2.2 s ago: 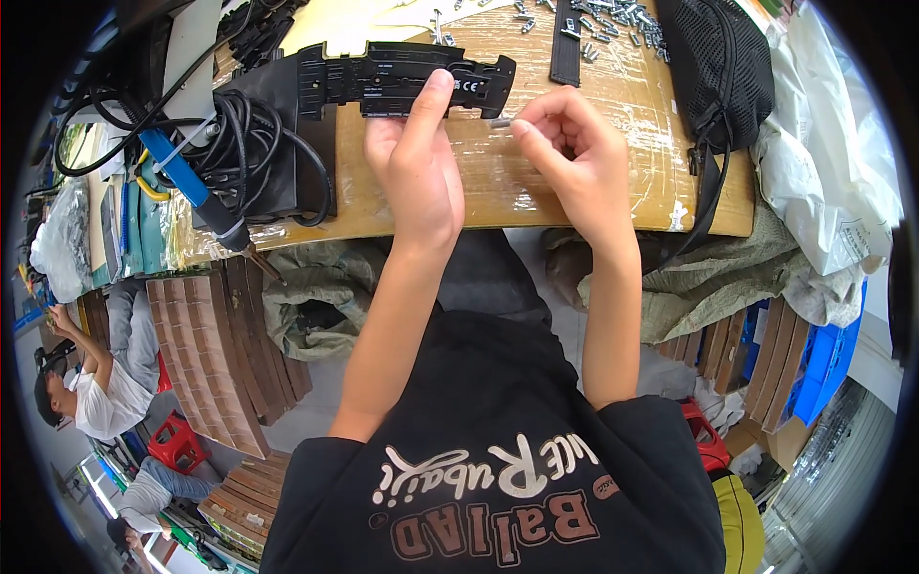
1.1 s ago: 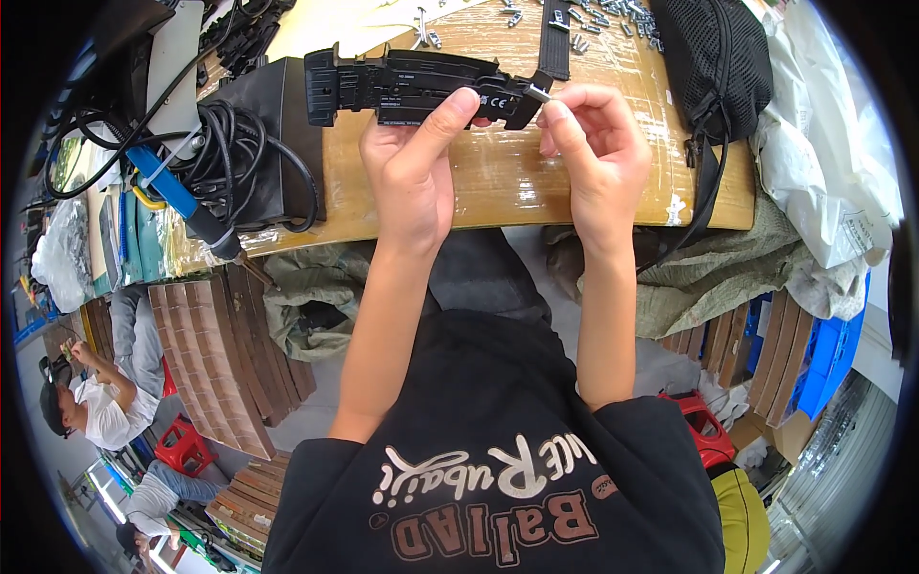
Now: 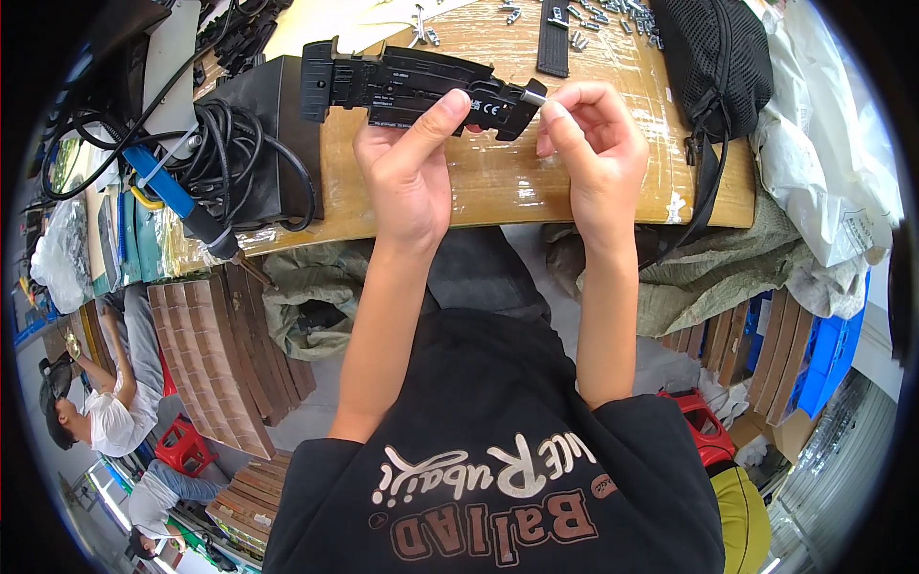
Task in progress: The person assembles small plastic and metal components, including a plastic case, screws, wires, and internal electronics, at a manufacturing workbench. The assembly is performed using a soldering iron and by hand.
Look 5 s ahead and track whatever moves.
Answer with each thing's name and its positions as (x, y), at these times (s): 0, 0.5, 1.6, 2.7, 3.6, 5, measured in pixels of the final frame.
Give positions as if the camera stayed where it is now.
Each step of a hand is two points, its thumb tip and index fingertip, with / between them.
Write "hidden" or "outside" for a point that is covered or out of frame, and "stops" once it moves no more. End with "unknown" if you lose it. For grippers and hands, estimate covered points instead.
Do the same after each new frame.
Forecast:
black plastic toy car chassis: (424, 89) (431, 88) (462, 160) (312, 347) (301, 346) (295, 338)
left hand: (453, 99)/(447, 88) (468, 106)/(465, 87) (448, 113)/(533, 141) (285, 344)/(312, 313) (275, 344)/(300, 312) (271, 334)/(294, 301)
right hand: (543, 110)/(551, 105) (530, 114)/(530, 93) (557, 103)/(547, 78) (585, 103)/(578, 77) stops

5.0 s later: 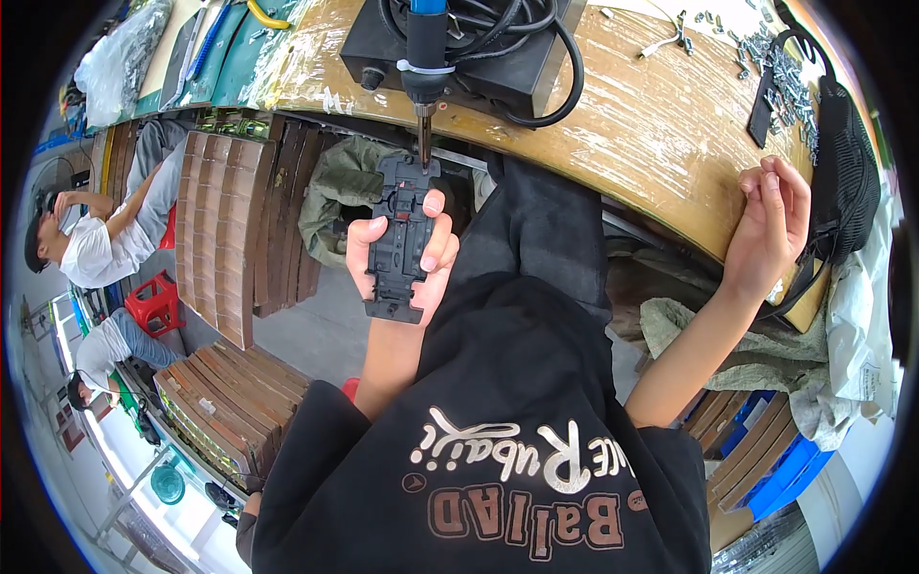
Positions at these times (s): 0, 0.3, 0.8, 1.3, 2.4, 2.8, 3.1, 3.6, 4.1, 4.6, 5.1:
black plastic toy car chassis: (401, 238) (403, 239) (407, 244) (563, 295) (745, 363) hidden hidden hidden hidden hidden hidden
black plastic toy car chassis: hidden hidden hidden hidden hidden hidden hidden hidden outside hidden (714, 168)
small silver exhaust piece: hidden hidden hidden hidden hidden hidden hidden hidden (779, 142) (775, 133) (770, 121)
left hand: (373, 221)/(418, 196) (376, 222)/(419, 202) (385, 225)/(430, 202) (551, 290)/(581, 262) (562, 249)/(565, 243) (553, 249)/(559, 243) (513, 224)/(520, 219) (261, 136)/(259, 126) outside (120, 92)/(118, 81) (719, 158)/(715, 125)
right hand: (772, 183)/(774, 159) (772, 183)/(775, 160) (773, 183)/(776, 162) (604, 295)/(613, 262) (749, 376)/(756, 385) (675, 335)/(677, 331) (708, 243)/(719, 232) (771, 143)/(777, 139) (763, 123)/(770, 127) (767, 131)/(771, 139) (778, 139)/(778, 124)

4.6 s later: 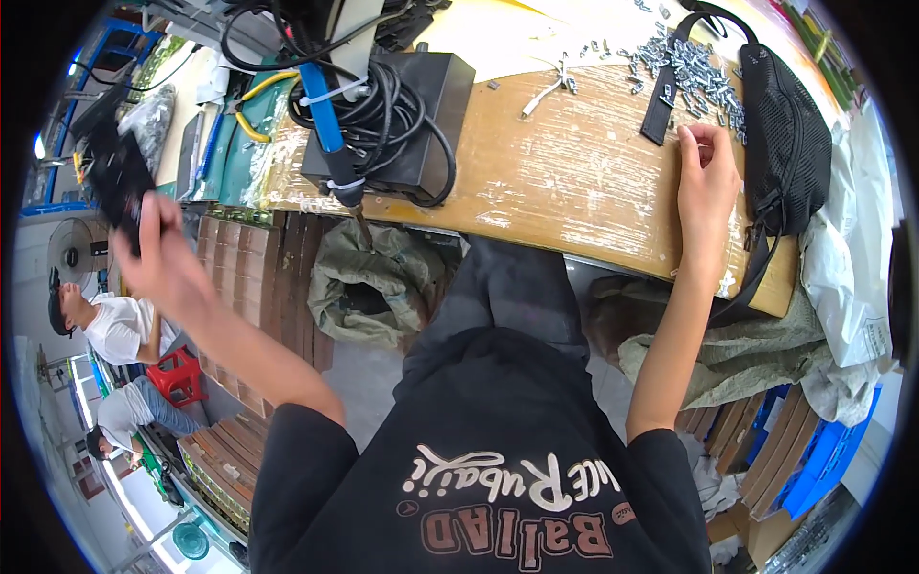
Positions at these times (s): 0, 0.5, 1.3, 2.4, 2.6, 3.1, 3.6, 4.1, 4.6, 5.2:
black plastic toy car chassis: (118, 169) (598, 191) (580, 220) (612, 200) (616, 201) (578, 272) (422, 354) (413, 313) stops
small silver exhaust piece: (682, 131) (665, 122) (616, 168) (633, 175) (634, 175) (632, 211) hidden hidden hidden hidden
left hand: (156, 198)/(152, 188) (595, 181)/(593, 152) (625, 204)/(606, 182) (622, 212)/(620, 180) (625, 210)/(624, 176) (597, 219)/(608, 204) (420, 308)/(427, 305) (394, 270)/(394, 268) stops
right hand: (679, 132)/(687, 138) (676, 137)/(675, 121) (634, 172)/(629, 160) (641, 178)/(654, 152) (643, 177)/(648, 150) (634, 217)/(627, 199) (443, 315)/(441, 293) (422, 341)/(420, 317) stops

